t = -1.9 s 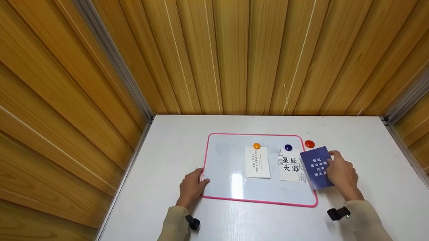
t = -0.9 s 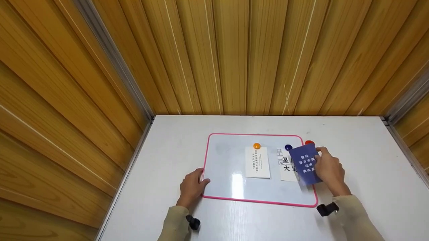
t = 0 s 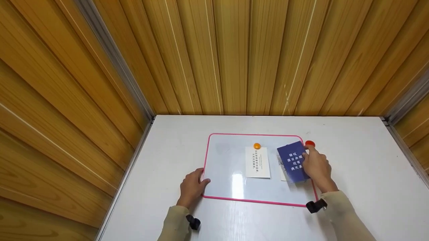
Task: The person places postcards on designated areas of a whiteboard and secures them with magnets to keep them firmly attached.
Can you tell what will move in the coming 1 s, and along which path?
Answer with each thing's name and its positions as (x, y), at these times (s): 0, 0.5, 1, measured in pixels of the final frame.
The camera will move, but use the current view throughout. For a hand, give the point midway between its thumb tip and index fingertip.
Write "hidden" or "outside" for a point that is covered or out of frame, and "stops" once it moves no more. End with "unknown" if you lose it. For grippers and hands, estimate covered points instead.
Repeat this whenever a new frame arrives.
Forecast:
dark blue postcard: (295, 162) (287, 160) (280, 159)
right hand: (308, 152) (301, 151) (293, 149)

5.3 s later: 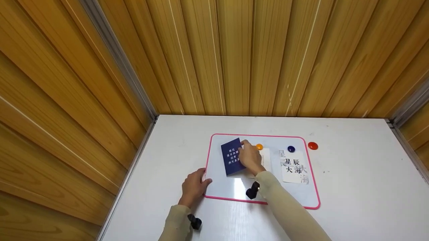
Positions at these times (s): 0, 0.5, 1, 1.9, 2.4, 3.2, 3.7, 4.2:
right hand: (244, 148) (242, 148) (241, 149) (236, 155) (234, 159) stops

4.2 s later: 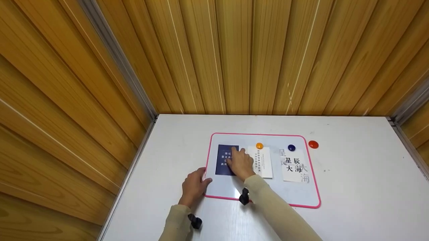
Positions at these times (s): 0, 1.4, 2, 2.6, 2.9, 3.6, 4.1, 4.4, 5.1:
right hand: (233, 157) (236, 152) (241, 149) (250, 144) (254, 144) (263, 141) (278, 141) (286, 140) (309, 140)

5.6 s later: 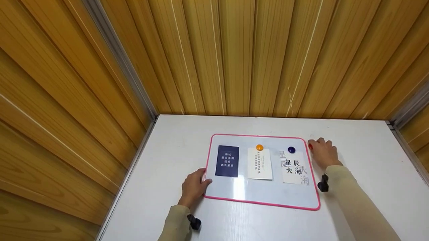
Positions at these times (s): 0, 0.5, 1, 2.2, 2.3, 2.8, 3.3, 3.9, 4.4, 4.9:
red round magnet: (312, 147) (312, 147) (312, 147) (309, 143) (308, 142) (301, 138) (290, 136) (279, 135) (268, 136) (261, 136)
right hand: (314, 148) (315, 149) (315, 150) (312, 145) (312, 144) (303, 140) (293, 138) (281, 137) (271, 138) (263, 138)

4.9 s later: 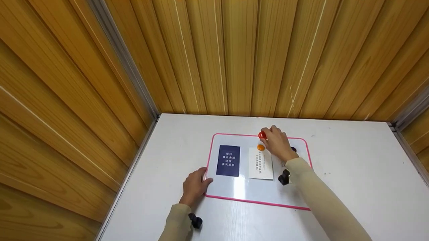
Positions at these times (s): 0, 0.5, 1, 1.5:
red round magnet: (262, 136) (254, 137) (247, 139) (240, 142)
right hand: (264, 138) (256, 139) (249, 141) (242, 142)

